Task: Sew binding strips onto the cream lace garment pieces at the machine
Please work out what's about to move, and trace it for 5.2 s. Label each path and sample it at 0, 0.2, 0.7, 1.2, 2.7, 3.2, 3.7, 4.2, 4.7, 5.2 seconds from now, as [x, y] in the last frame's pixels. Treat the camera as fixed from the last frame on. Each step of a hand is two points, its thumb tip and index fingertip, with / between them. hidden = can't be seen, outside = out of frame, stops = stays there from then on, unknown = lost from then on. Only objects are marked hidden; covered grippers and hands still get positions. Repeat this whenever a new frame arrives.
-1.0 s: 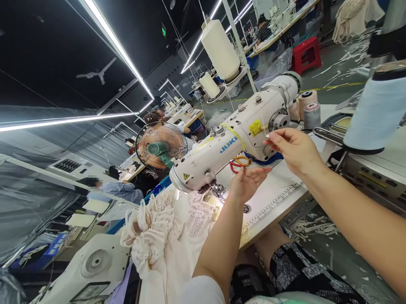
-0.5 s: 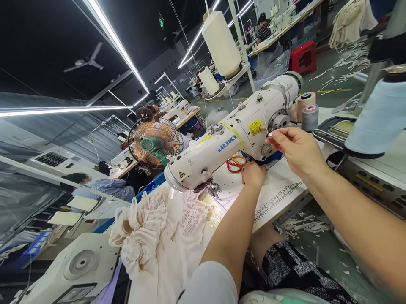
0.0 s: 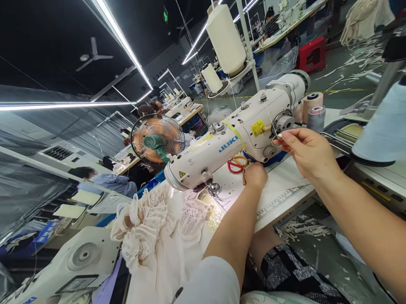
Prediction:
bobbin of white thread: [279, 136] [279, 136] [279, 136] [276, 136] [253, 153] [213, 175] hidden hidden hidden hidden
left hand: [262, 167]/[262, 168] [261, 169]/[262, 169] [260, 166]/[262, 168] [257, 159]/[259, 162] [219, 167]/[253, 185] [202, 177]/[201, 182] [208, 143]/[215, 139] [206, 137]/[211, 139] [205, 138]/[211, 141] [204, 140]/[210, 142]
right hand: [279, 133]/[282, 137] [280, 134]/[281, 137] [278, 133]/[281, 138] [275, 134]/[277, 137] [253, 157]/[251, 147] [213, 181]/[214, 166] [199, 143]/[213, 148] [224, 131]/[225, 133] [210, 130]/[215, 128] [217, 126]/[219, 127]

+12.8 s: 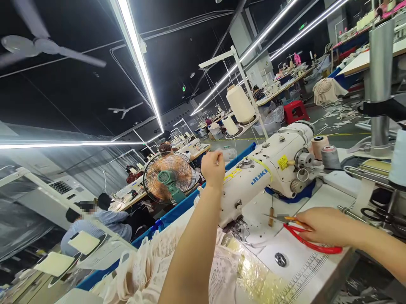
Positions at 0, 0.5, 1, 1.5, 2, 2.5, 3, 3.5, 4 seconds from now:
red and orange scissors: [303, 232] [298, 223] [293, 215] stops
left hand: [220, 155]/[223, 155] [262, 287]/[276, 288] outside outside outside outside outside outside outside

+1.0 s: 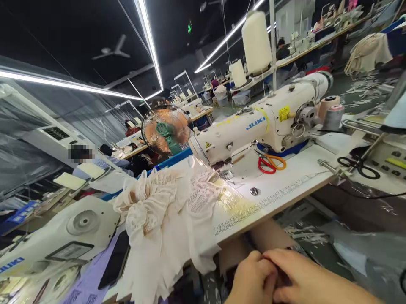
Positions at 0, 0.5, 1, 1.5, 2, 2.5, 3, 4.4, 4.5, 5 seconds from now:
bobbin of white thread: hidden [284, 286] [281, 262] [294, 249] [307, 241] [304, 244] [298, 249] [286, 242] [281, 251] [277, 258]
metal bobbin case: [254, 192] [254, 192] [254, 192] [254, 192] [254, 192] [254, 192] [254, 192] [277, 247] [276, 255] [276, 261]
left hand: [277, 278]/[283, 285] [285, 298]/[278, 273] [289, 267]/[274, 255] [282, 251]/[276, 249] [278, 238]/[275, 243] [275, 239]/[273, 246] [257, 236]/[255, 243] [281, 249]/[276, 245] [277, 251]/[274, 249] [272, 254]/[272, 253]

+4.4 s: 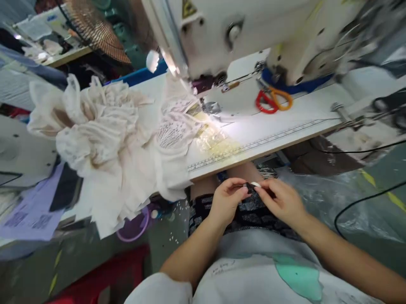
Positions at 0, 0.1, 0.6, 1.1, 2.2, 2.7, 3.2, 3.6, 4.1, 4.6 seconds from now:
bobbin of white thread: [256, 184] [249, 191] [243, 196] hidden hidden hidden hidden hidden hidden hidden
metal bobbin case: [247, 188] [244, 194] [241, 198] [242, 198] [250, 203] [245, 201] [242, 198] [244, 198] [246, 202] [246, 204]
left hand: [252, 191]/[246, 186] [247, 193]/[242, 189] [241, 194]/[239, 192] [243, 201]/[243, 193] [249, 203]/[245, 198] [246, 204]/[246, 196] [242, 201]/[242, 193] [245, 202]/[244, 194] [246, 204]/[243, 197] [245, 206]/[243, 199]
right hand: [255, 190]/[254, 191] [251, 193]/[249, 195] [245, 201]/[243, 197] [252, 201]/[248, 204] [254, 193]/[256, 201] [262, 194]/[265, 203] [250, 201]/[250, 202] [250, 200]/[252, 207] [250, 196]/[251, 203] [254, 193]/[255, 200]

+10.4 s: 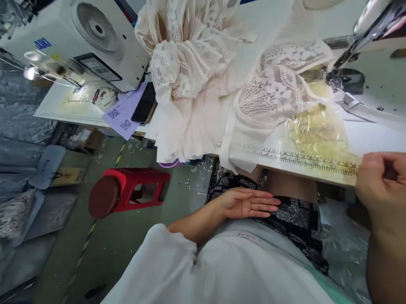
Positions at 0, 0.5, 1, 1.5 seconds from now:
left hand: [253, 195]/[269, 195] [270, 164]/[292, 170] [274, 151]/[298, 144] [256, 167]/[276, 170]
right hand: [365, 163]/[364, 169] [369, 159]/[364, 168] [367, 154]/[358, 169] [367, 153]/[356, 166]

